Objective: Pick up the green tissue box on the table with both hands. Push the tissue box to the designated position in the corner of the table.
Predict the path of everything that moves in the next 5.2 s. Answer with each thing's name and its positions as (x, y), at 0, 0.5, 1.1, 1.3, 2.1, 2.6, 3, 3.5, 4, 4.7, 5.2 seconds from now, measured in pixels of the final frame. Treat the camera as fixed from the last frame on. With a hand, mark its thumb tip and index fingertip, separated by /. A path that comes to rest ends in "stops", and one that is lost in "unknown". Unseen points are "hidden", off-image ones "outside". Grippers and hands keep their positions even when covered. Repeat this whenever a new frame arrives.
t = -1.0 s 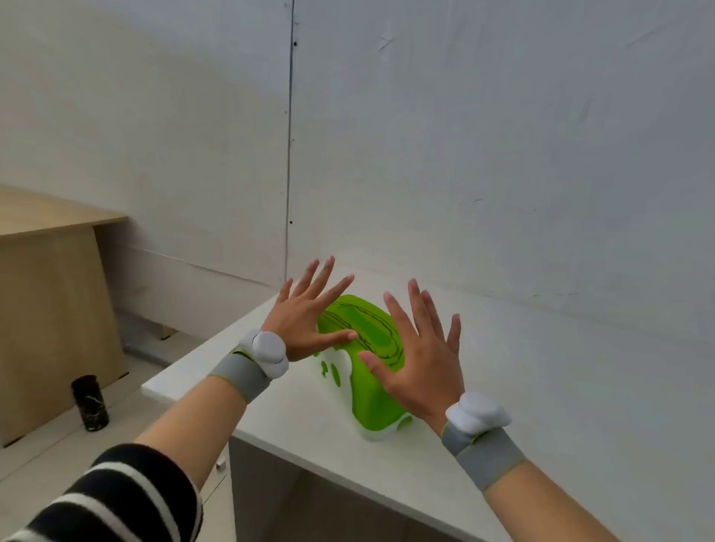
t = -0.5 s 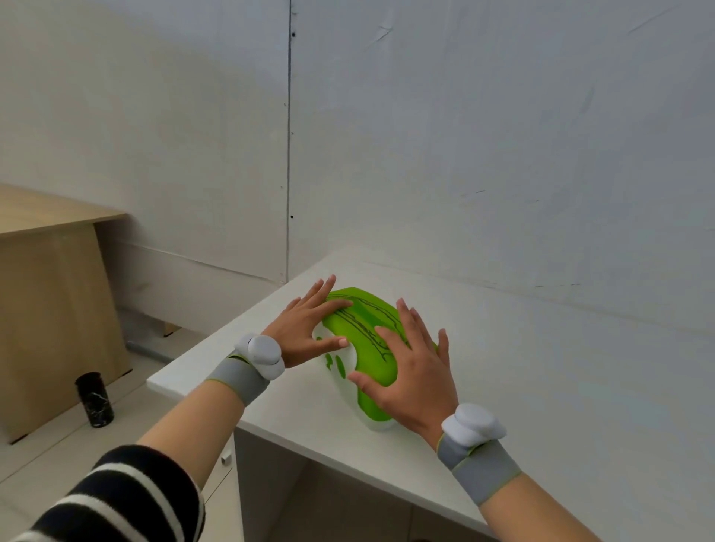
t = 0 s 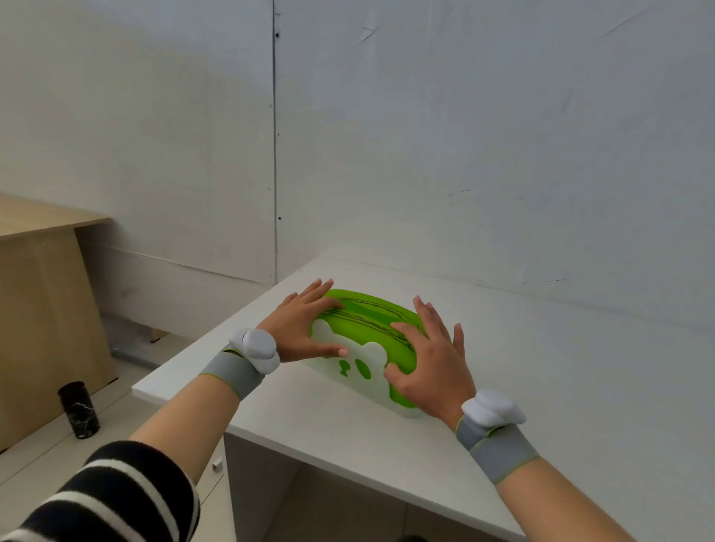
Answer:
green and white panda tissue box: (362, 348) (370, 344) (373, 341) (385, 322) (557, 270) (681, 286) outside outside outside outside outside
left hand: (350, 350)/(345, 303) (355, 357)/(349, 305) (354, 357)/(346, 306) (368, 340)/(359, 288) (535, 285)/(522, 244) (660, 300)/(639, 261) (700, 331)/(676, 293) (706, 349)/(680, 310) (709, 346)/(685, 294) (685, 336)/(692, 302) (688, 329)/(702, 297)
right hand: (386, 365)/(390, 322) (386, 359)/(399, 315) (383, 365)/(399, 318) (397, 345)/(413, 301) (571, 293)/(583, 252) (701, 309)/(713, 269) outside outside outside outside outside

